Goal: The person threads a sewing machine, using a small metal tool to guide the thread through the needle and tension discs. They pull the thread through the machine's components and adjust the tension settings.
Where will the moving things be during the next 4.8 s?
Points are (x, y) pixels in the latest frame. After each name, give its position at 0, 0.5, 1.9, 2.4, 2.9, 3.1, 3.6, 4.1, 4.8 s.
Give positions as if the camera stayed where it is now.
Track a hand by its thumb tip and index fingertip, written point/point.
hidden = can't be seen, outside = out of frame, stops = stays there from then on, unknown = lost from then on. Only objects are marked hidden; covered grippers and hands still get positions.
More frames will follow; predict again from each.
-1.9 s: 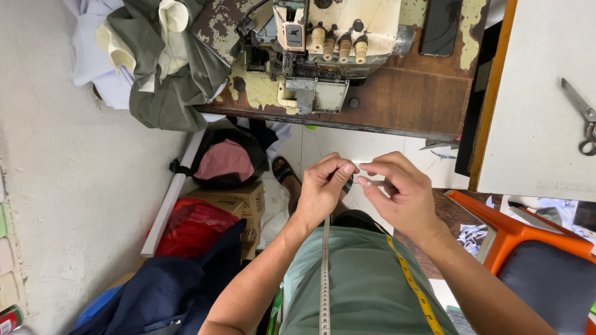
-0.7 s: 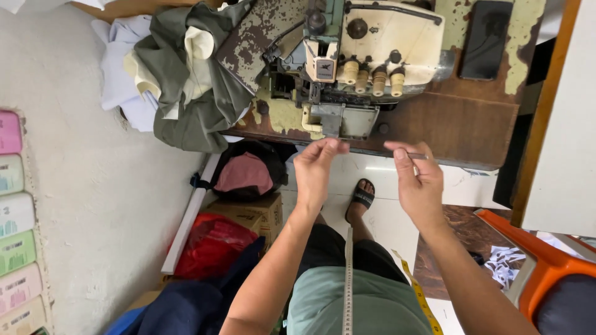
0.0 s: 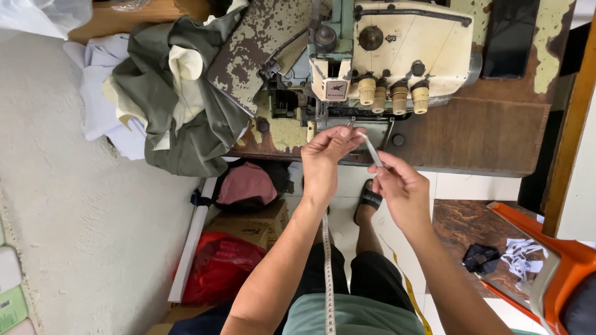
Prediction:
metal tweezers: (372, 151) (363, 138) (358, 119) (358, 118) (358, 118) (358, 118) (362, 119) (360, 119) (355, 119)
left hand: (346, 127)/(352, 126) (344, 123)/(351, 122) (341, 122)/(343, 109) stops
right hand: (380, 170)/(379, 151) (371, 156)/(368, 145) (366, 130)/(362, 119) (366, 129)/(363, 118) (366, 129)/(364, 119) (366, 129)/(364, 119) (366, 129)/(364, 118) (367, 130)/(364, 119) (359, 127)/(356, 115)

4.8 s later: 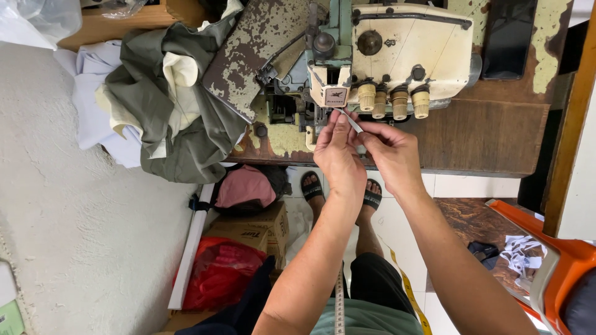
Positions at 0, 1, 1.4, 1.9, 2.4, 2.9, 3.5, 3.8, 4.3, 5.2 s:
metal tweezers: (354, 124) (364, 128) (364, 127) (363, 124) (361, 124) (363, 123) (386, 164) (449, 165) (425, 157) (467, 204)
left hand: (343, 119)/(338, 112) (339, 114)/(336, 113) (339, 114)/(335, 114) (340, 113)/(337, 113) (340, 113)/(337, 113) (339, 116)/(336, 112) (356, 130)/(350, 120) (404, 191)/(416, 184) (335, 156)/(318, 137) (355, 156)/(353, 137)
right hand: (358, 132)/(355, 119) (374, 140)/(371, 127) (371, 137)/(368, 124) (370, 137)/(367, 124) (368, 135)/(365, 123) (370, 134)/(365, 125) (397, 182)/(392, 171) (435, 186)/(435, 179) (407, 174)/(400, 170) (447, 197)/(445, 195)

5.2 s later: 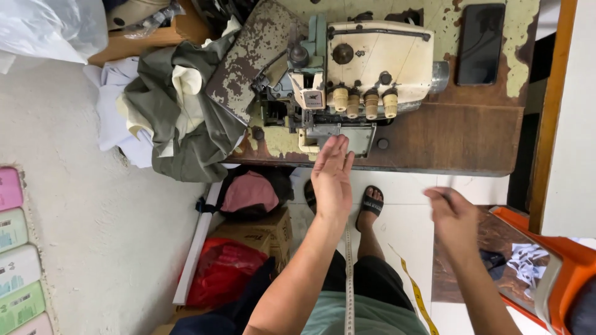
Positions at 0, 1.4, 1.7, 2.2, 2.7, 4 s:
metal tweezers: (445, 197) (450, 120) (445, 115) stops
chipped brown metal cloth plate: (246, 61) (246, 61) (236, 41) (223, 46) (226, 48) (238, 57)
left hand: (339, 153)/(338, 136) (273, 145)/(273, 128) (237, 95)/(238, 96) (227, 113)/(225, 112) (209, 100)/(204, 106) (222, 148)/(222, 150)
right hand: (427, 192)/(426, 190) (461, 139)/(459, 124) (412, 152)/(412, 131) (250, 91)/(245, 81) (255, 97)/(263, 92) (249, 99)/(266, 101)

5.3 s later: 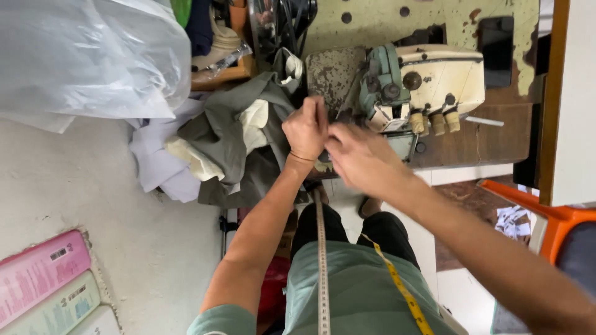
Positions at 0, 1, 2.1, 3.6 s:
chipped brown metal cloth plate: (332, 88) (331, 109) (336, 106) (331, 74)
left hand: (319, 104)/(319, 108) (337, 134)/(327, 128) (326, 134)/(333, 128) (342, 88)/(346, 84)
right hand: (336, 160)/(336, 155) (408, 186)/(403, 175) (353, 192)/(362, 181) (323, 171)/(335, 167)

